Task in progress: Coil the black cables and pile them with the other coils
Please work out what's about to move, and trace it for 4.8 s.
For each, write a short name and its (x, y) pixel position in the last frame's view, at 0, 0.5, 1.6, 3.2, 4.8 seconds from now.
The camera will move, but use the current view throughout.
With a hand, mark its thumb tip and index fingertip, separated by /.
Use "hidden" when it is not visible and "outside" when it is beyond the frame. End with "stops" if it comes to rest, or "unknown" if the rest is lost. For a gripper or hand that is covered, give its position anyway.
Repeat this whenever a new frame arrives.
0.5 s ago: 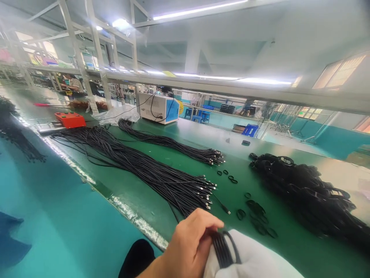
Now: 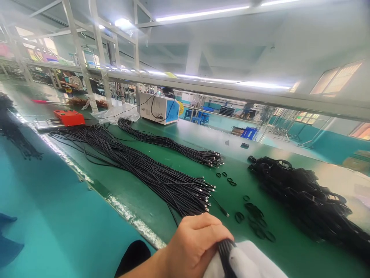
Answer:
black cable: (226, 255) (228, 245) (229, 230) (236, 223) hidden
left hand: (221, 242)/(239, 245) (218, 225)/(236, 235) (221, 218)/(220, 216) (223, 208)/(230, 209) (220, 254)/(227, 256)

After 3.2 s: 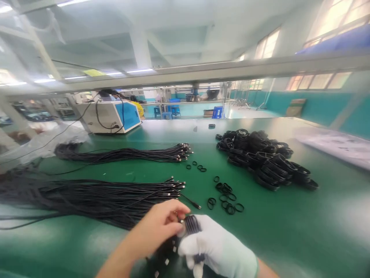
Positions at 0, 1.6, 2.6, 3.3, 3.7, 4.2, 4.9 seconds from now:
black cable: (194, 232) hidden (191, 236) (199, 228) (188, 224) (187, 226) (181, 219)
left hand: (181, 217)/(189, 214) outside (174, 237)/(182, 248) (182, 215)/(183, 206) (189, 219)/(191, 204) (190, 207)/(187, 202) (186, 225)/(184, 226)

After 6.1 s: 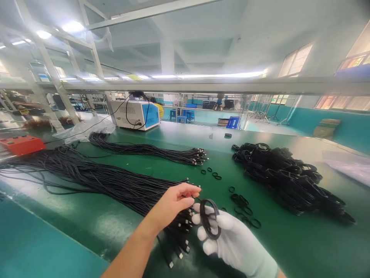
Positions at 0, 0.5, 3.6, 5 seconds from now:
black cable: (210, 219) (203, 214) hidden hidden
black cable: hidden hidden (207, 224) (244, 215)
left hand: (195, 205)/(204, 194) (195, 216)/(203, 197) (156, 188)/(165, 174) (211, 227)/(212, 230)
right hand: (215, 219)/(199, 214) (202, 227)/(197, 208) (209, 239)/(200, 258) (235, 200)/(217, 201)

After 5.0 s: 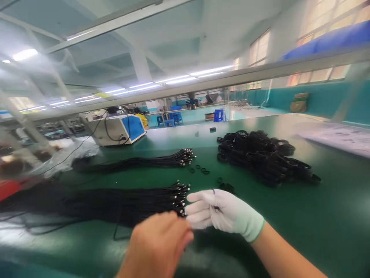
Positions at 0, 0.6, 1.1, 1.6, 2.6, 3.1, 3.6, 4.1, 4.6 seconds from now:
black cable: (214, 205) (210, 218) (199, 241) (210, 214) (208, 214) (194, 255) (199, 220) (201, 220) (191, 247)
left hand: (185, 226)/(189, 228) (184, 207)/(186, 218) (197, 226)/(189, 225) (178, 222)/(181, 229) (177, 217)/(180, 224) (186, 237)/(186, 238) (174, 238)/(182, 242) (187, 248)/(189, 257) (185, 239)/(182, 234)
right hand: (206, 194)/(192, 200) (207, 204)/(193, 205) (199, 243)/(184, 246) (207, 202)/(206, 203) (205, 201)/(196, 197) (191, 260)/(186, 257) (194, 205)/(184, 201) (194, 207)/(186, 200) unknown

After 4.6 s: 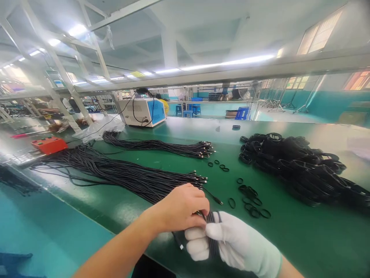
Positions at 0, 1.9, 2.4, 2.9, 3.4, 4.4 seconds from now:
black cable: (213, 234) (218, 235) (221, 241) (217, 244) (217, 223) (218, 214)
left hand: (207, 225)/(204, 219) (204, 227)/(214, 224) (212, 235)/(227, 233) (205, 226)/(222, 228) (204, 213)/(216, 208) (208, 213)/(209, 208)

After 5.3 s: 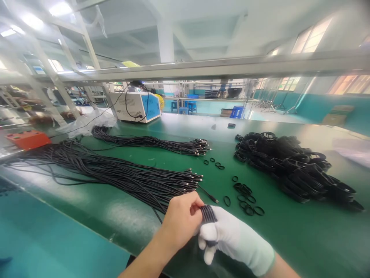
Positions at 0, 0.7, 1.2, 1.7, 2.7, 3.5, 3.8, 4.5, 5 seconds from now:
black cable: (209, 222) (251, 186) (231, 189) (247, 210) (220, 201) (229, 206) (222, 207) (211, 202) (208, 201)
small black elastic band: (227, 201) hidden hidden (221, 218) (209, 208) hidden hidden hidden hidden
left hand: (201, 211)/(204, 214) (228, 203)/(230, 203) (222, 188)/(216, 197) (218, 222)/(214, 225) (202, 208)/(209, 214) (212, 192)/(217, 178) (221, 202)/(224, 189) (216, 205)/(212, 206) (212, 205)/(208, 208)
right hand: (197, 233)/(190, 228) (243, 179)/(238, 177) (221, 190)/(222, 186) (258, 248)/(234, 218) (217, 217)/(209, 199) (233, 218)/(208, 188) (229, 201)/(207, 202) (211, 214)/(202, 196) (208, 215)/(199, 197)

